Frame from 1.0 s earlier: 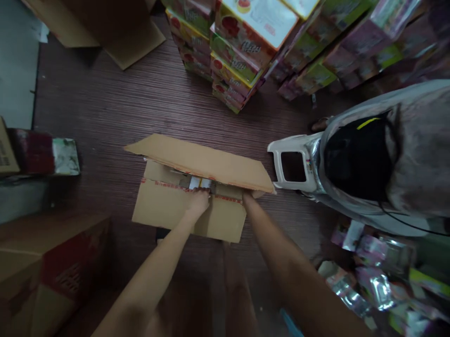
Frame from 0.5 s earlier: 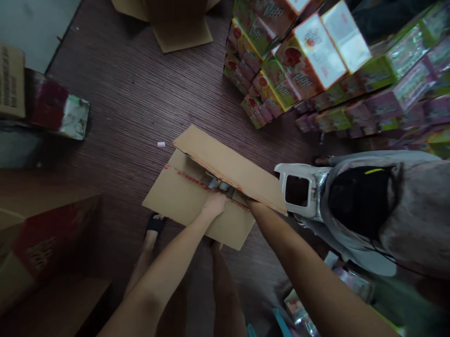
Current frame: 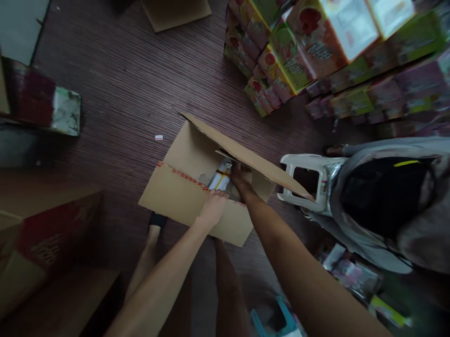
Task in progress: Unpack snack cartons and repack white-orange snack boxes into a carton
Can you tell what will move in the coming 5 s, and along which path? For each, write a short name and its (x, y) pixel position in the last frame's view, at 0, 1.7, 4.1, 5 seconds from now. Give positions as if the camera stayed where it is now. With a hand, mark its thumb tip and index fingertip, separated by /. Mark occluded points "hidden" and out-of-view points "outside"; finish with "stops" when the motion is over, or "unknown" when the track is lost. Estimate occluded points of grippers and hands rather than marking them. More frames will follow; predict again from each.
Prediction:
brown cardboard carton of white-orange snack boxes: (219, 183) (200, 208) (215, 206) (195, 207)
small metal box cutter: hidden (190, 162) (237, 222) (231, 218)
left hand: (225, 200)/(227, 203) (171, 297)/(182, 289) (129, 199)/(119, 196) unknown

